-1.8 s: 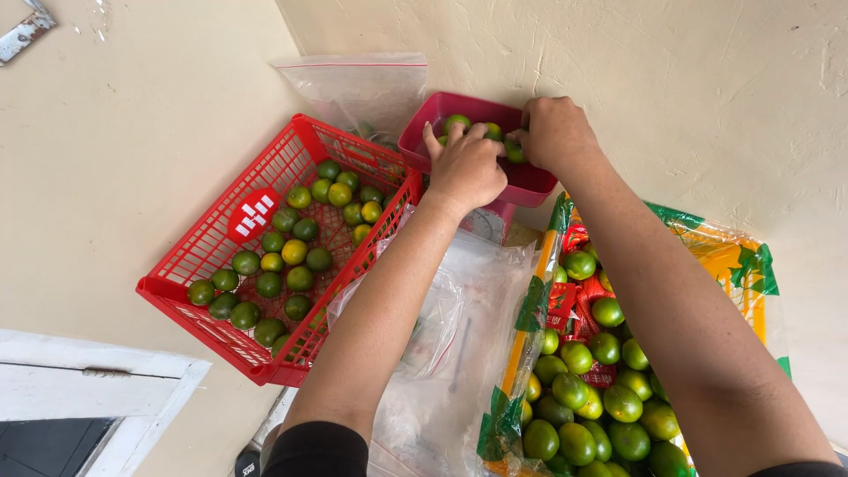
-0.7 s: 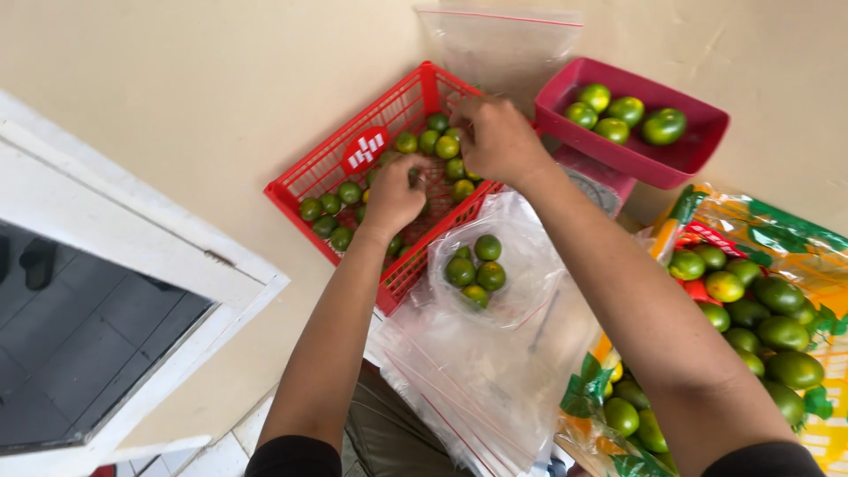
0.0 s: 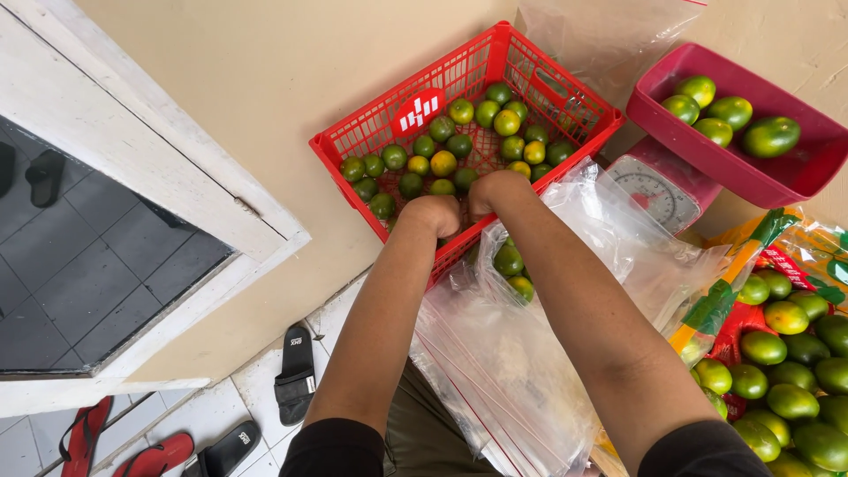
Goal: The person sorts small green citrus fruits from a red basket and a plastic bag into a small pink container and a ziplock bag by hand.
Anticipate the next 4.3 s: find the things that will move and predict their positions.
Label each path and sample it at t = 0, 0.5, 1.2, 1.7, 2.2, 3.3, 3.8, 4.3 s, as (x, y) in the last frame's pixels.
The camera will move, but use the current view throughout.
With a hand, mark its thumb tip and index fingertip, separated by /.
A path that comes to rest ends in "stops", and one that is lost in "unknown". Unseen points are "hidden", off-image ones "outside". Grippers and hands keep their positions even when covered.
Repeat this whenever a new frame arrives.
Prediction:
round green citrus fruit: hidden hidden (433, 144) (440, 144) (440, 146) (442, 148) (443, 179) hidden
left hand: (449, 236)/(456, 231) (455, 215)/(457, 211) (444, 137)/(437, 122) (440, 126)/(444, 123) (429, 131)/(444, 124) (431, 123)/(447, 132) (460, 199)/(449, 193) (447, 155)/(455, 132)
right hand: (482, 228)/(489, 221) (454, 167)/(469, 158) (460, 144)/(468, 119) (467, 135)/(474, 111) (470, 129)/(474, 109) (468, 128)/(465, 111) (459, 142)/(461, 124) (460, 143)/(464, 118)

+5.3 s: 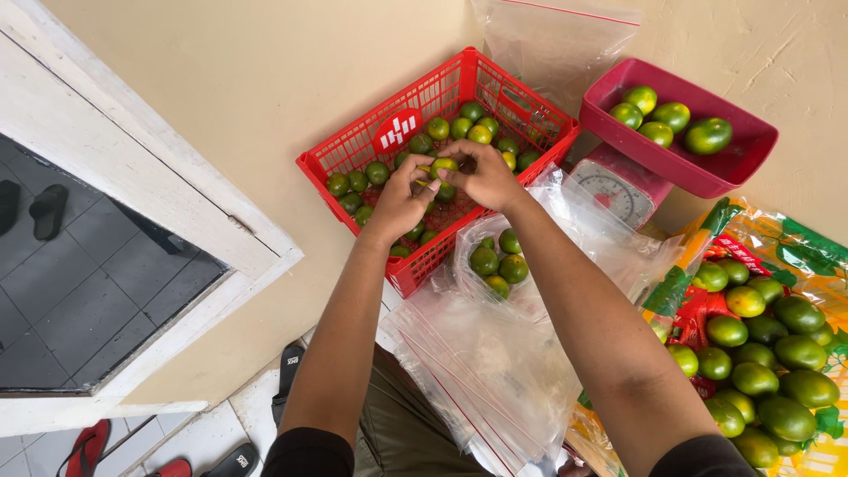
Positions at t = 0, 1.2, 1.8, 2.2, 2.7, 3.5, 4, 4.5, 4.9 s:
small green citrus fruit: (444, 167) (665, 147) (670, 142) (671, 129) stops
yellow-green citrus fruit: (625, 117) (625, 117) (625, 117) (625, 117) (625, 117) (618, 103) (614, 79) (541, 113) (509, 145)
left hand: (432, 180)/(436, 161) (643, 169)/(654, 151) (611, 159)/(650, 135) (550, 159)/(572, 135) (468, 214)/(492, 188) (580, 163)/(591, 126) (586, 121)/(576, 86) (505, 114)/(519, 88) (491, 144)/(496, 122)
right hand: (439, 170)/(439, 155) (683, 138)/(669, 138) (679, 140)/(671, 132) (606, 109)/(594, 108) (500, 192)/(495, 188) (604, 116)/(625, 100) (593, 77)/(597, 81) (537, 102)/(527, 99) (496, 149)/(501, 130)

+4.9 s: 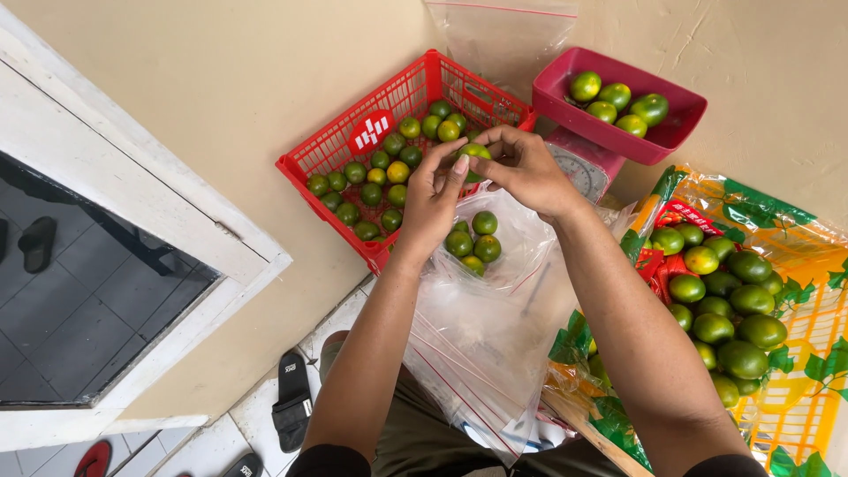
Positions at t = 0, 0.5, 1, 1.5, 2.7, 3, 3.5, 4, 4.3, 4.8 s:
yellow-green citrus fruit: (473, 160) (494, 225) (501, 238) (510, 244) (510, 244) (510, 244) (510, 244) (510, 244) (510, 244) hidden
small green citrus fruit: (600, 113) (600, 113) (600, 113) (600, 113) (610, 102) (566, 121) (505, 144) (495, 163) (486, 176) (500, 239)
left hand: (462, 158)/(465, 137) (480, 239)/(487, 218) (493, 262)/(489, 237) (494, 242)/(499, 220) (573, 132)/(570, 125) (531, 132)/(544, 120) (485, 141)/(495, 113) (486, 164)/(489, 138) (480, 175)/(481, 153) (488, 229)/(490, 217)
right hand: (468, 162)/(472, 143) (490, 231)/(502, 211) (515, 240)/(502, 234) (511, 204)/(503, 203) (584, 114)/(611, 98) (552, 125)/(584, 102) (517, 126)/(514, 121) (490, 155)/(491, 144) (483, 172)/(484, 159) (494, 242)/(494, 226)

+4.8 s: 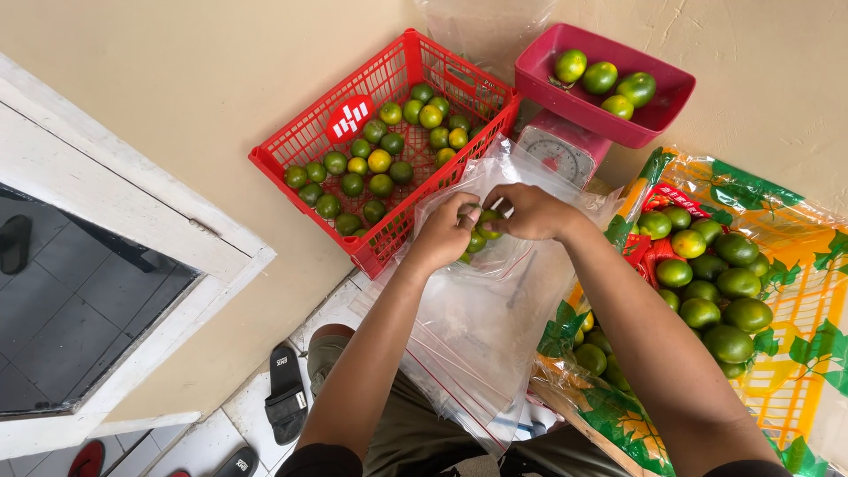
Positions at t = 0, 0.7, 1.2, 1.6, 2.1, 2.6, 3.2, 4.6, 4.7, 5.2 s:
small green citrus fruit: (616, 107) (616, 107) (616, 107) (616, 107) (612, 113) (608, 117) (545, 121) (470, 217) (471, 236) (473, 259)
small green citrus fruit: (490, 223) (495, 243) (494, 239) (493, 236) (493, 250) stops
left hand: (479, 213)/(481, 200) (479, 237)/(484, 218) (493, 260)/(487, 225) (495, 253)/(487, 224) (523, 174)/(529, 140) (574, 156)/(577, 132) (533, 130)/(525, 100) (454, 219)/(458, 207) (455, 233)/(459, 219) (461, 265)/(465, 238)
right hand: (485, 227)/(485, 210) (496, 243)/(492, 235) (498, 253)/(493, 237) (492, 252)/(491, 237) (557, 128)/(554, 121) (603, 124)/(616, 108) (523, 107)/(534, 111) (467, 221)/(474, 197) (467, 243)/(467, 220) (473, 250)/(469, 245)

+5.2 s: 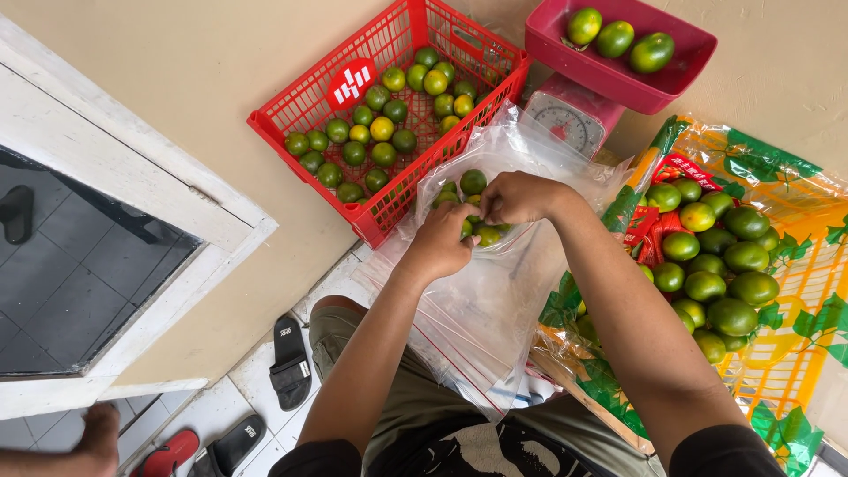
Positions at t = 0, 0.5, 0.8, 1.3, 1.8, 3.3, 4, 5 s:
large green citrus fruit: (651, 53) (651, 53) (651, 53) (651, 53) (637, 81) (504, 104) (491, 144) (459, 185)
left hand: (474, 239)/(479, 212) (472, 230)/(480, 208) (477, 209)/(485, 183) (548, 127)/(560, 75) (605, 116)/(612, 82) (491, 108)/(484, 72) (479, 143)/(477, 124) (448, 212)/(457, 192)
right hand: (486, 225)/(482, 220) (487, 213)/(480, 210) (495, 188)/(482, 180) (572, 92)/(566, 80) (645, 104)/(649, 73) (505, 94)/(508, 84) (484, 141)/(488, 128) (482, 197)/(474, 178)

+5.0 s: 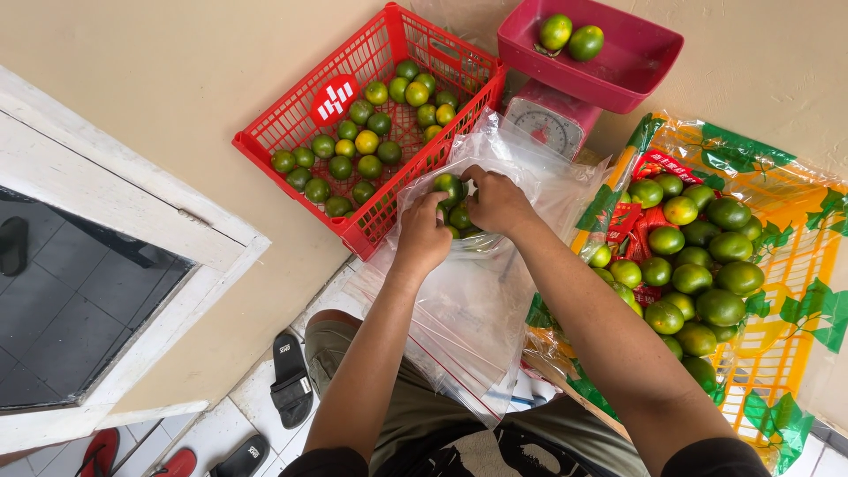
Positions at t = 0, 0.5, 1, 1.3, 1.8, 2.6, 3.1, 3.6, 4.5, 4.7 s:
green citrus fruit with yellow patch: (586, 42) (586, 42) (586, 42) (586, 42) (586, 42) (586, 68) (512, 90) (467, 112) (464, 142) (469, 162)
left hand: (439, 217)/(447, 196) (439, 220)/(440, 197) (445, 222)/(448, 202) (455, 208)/(457, 183) (522, 115)/(529, 75) (551, 109)/(557, 77) (499, 91)/(499, 62) (452, 109)/(461, 77) (445, 131)/(453, 121) (448, 159)/(455, 145)
right hand: (472, 200)/(463, 181) (469, 203)/(450, 180) (468, 200)/(448, 182) (479, 167)/(461, 158) (560, 81)/(549, 65) (580, 84)/(596, 61) (510, 81)/(520, 75) (471, 109)/(470, 89) (459, 142)/(462, 125) (463, 162)/(471, 149)

